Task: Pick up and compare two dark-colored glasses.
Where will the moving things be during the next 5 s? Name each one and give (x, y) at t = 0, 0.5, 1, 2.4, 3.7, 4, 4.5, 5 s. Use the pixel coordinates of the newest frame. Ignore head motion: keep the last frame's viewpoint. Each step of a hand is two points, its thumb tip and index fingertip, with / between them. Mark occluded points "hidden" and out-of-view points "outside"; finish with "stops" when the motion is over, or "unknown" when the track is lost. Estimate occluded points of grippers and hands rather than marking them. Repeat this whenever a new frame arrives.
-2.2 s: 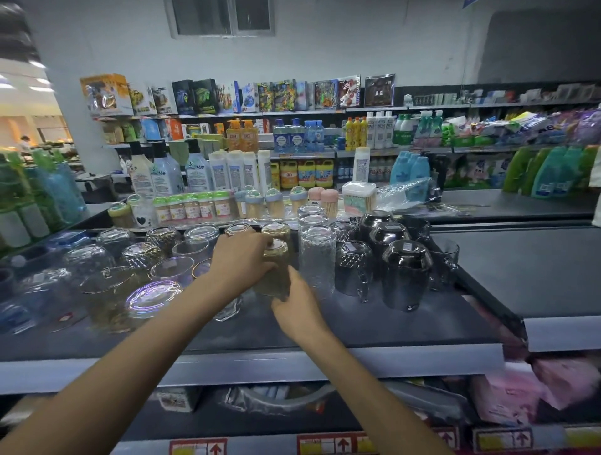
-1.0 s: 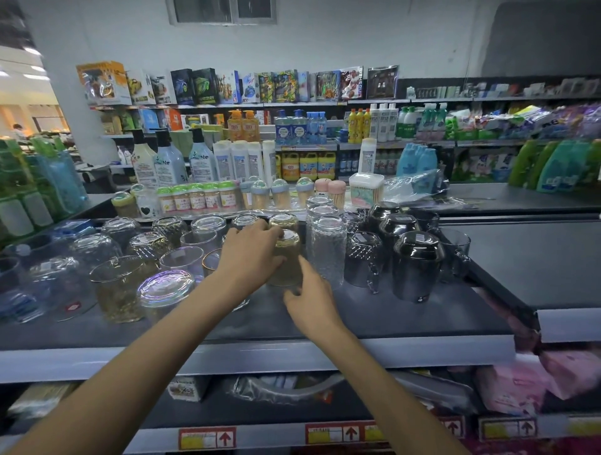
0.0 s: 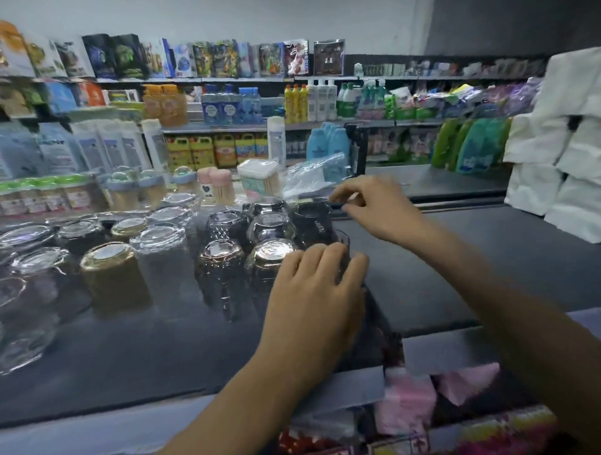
smoky dark glass mug: (312, 221) (310, 216) (322, 174) (323, 177) (316, 216) stops
left hand: (351, 293)/(352, 260) (350, 291)/(346, 270) (351, 279)/(348, 271) (319, 195)/(326, 165) (303, 226)/(315, 204) (307, 223)/(313, 200) (316, 219)/(313, 201) (318, 193)/(315, 176)
right hand: (348, 204)/(332, 198) (325, 225)/(319, 218) (342, 176)/(336, 164) (327, 198)/(330, 160) (306, 235)/(318, 223) (310, 234)/(313, 216) (314, 234)/(315, 207) (323, 216)/(324, 193)

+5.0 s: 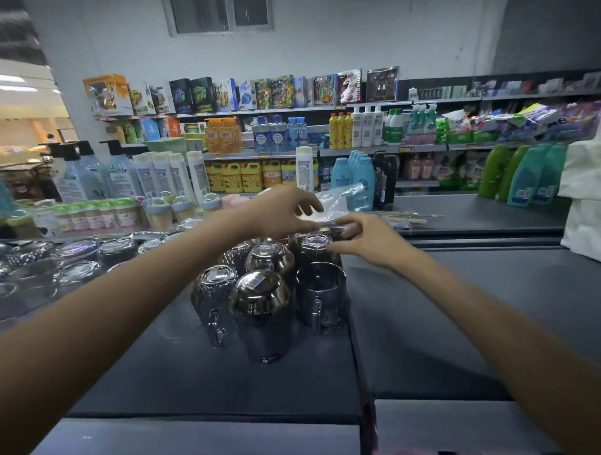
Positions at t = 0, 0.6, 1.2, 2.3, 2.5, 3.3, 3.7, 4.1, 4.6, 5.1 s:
smoky dark glass mug: (321, 295) (306, 312) (308, 282) (324, 259) (322, 269) (321, 303) (318, 305) (317, 303) (320, 300) (318, 278)
left hand: (319, 226)/(321, 209) (283, 308)/(284, 288) (295, 321)/(283, 266) (325, 254)/(336, 205) (323, 266)/(337, 221) (313, 309)/(328, 272) (311, 276)/(318, 242) (284, 321)/(270, 277) (283, 323)/(269, 278) (335, 352)/(342, 314)
right hand: (327, 250)/(333, 225) (297, 320)/(314, 303) (336, 266)/(343, 271) (325, 304)/(334, 213) (324, 309)/(330, 222) (306, 354)/(327, 279) (313, 354)/(331, 265) (305, 327)/(315, 264) (308, 321)/(318, 262) (340, 258)/(333, 239)

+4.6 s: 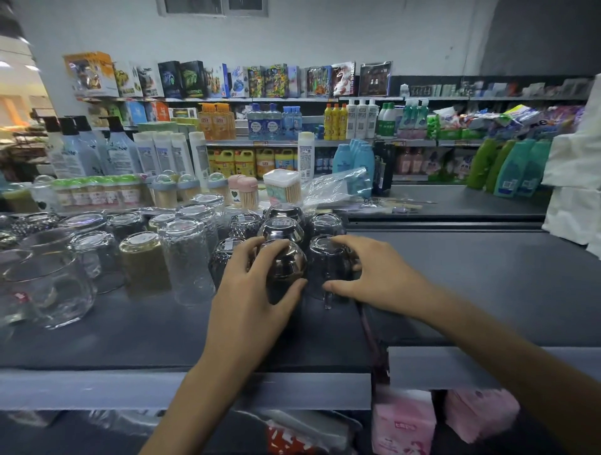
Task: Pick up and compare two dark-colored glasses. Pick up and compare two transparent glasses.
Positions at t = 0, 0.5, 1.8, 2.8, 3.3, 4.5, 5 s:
smoky dark glass mug: (331, 267) (326, 250) (331, 262) (330, 255) (333, 268) stops
left hand: (300, 283)/(288, 243) (349, 308)/(355, 275) (341, 304)/(346, 267) (332, 300)/(337, 264) (290, 285)/(271, 247) outside outside
right hand: (321, 284)/(327, 234) (347, 232)/(340, 215) (322, 236)/(325, 215) (328, 236)/(324, 219) (333, 252)/(329, 233) (55, 278)/(49, 246) (16, 311)/(38, 291)

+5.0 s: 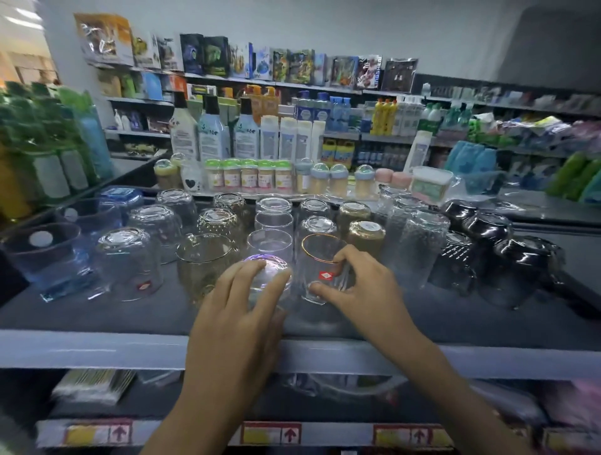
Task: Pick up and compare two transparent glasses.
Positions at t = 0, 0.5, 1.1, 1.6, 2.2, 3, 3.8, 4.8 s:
clear gold-rimmed glass with red sticker: (324, 267) (382, 282) (386, 285) (375, 282) (343, 278) (337, 272) (331, 276) (331, 276)
left hand: (273, 313)/(277, 274) (317, 326)/(317, 294) (396, 289)/(356, 258) (348, 277)/(362, 287) (355, 304)/(323, 260) (343, 304)/(348, 263) (343, 307)/(342, 264) (344, 309)/(343, 266)
right hand: (311, 288)/(332, 271) (370, 298)/(393, 283) (388, 315)/(394, 250) (372, 309)/(384, 248) (321, 302)/(349, 248) (324, 237)/(317, 220) (326, 239)/(321, 220) (380, 256)/(363, 240)

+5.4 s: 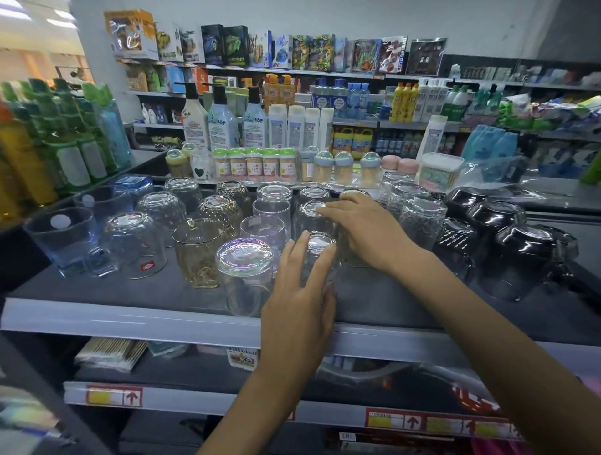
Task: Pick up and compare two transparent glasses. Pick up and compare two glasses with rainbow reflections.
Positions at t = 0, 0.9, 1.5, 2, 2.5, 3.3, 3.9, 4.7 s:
iridescent glass with rainbow base: (247, 276) (247, 276) (247, 276) (246, 275) (259, 273) (391, 275) (388, 279) (388, 279)
clear iridescent tumbler: (264, 234) (264, 234) (264, 234) (264, 234) (264, 234) (265, 236) (264, 241) (357, 235)
clear iridescent tumbler: (271, 210) (271, 210) (271, 210) (271, 210) (271, 210) (271, 210) (271, 210) (278, 225)
left hand: (328, 288)/(329, 245) (325, 280)/(297, 232) (327, 292)/(313, 240) (250, 288)/(222, 243) (239, 289)/(228, 248) (272, 264)/(270, 241) (264, 250)/(258, 239) (279, 217)/(279, 193)
right hand: (354, 229)/(319, 207) (321, 259)/(335, 231) (336, 269)/(347, 237) (251, 306)/(272, 250) (235, 297)/(279, 241) (366, 283)/(421, 248) (272, 291)/(312, 231) (348, 247)/(367, 225)

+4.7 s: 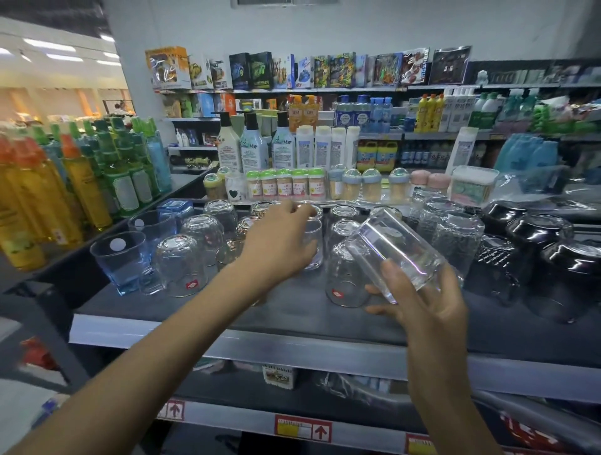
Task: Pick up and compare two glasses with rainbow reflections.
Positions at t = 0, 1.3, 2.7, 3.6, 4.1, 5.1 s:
clear iridescent tumbler: (394, 256) (298, 223) (301, 244) (305, 246) (309, 244) (283, 247)
clear iridescent tumbler: (311, 243) (230, 218) (240, 234) (364, 186) (370, 192) (312, 235)
left hand: (314, 236)/(313, 213) (239, 211)/(218, 207) (247, 229)/(225, 216) (307, 189)/(316, 183) (311, 239)/(309, 225) (257, 269)/(253, 253)
right hand: (386, 268)/(403, 245) (290, 235)/(294, 188) (296, 238)/(307, 209) (382, 188)/(379, 182) (393, 195)/(404, 179) (294, 253)/(308, 196)

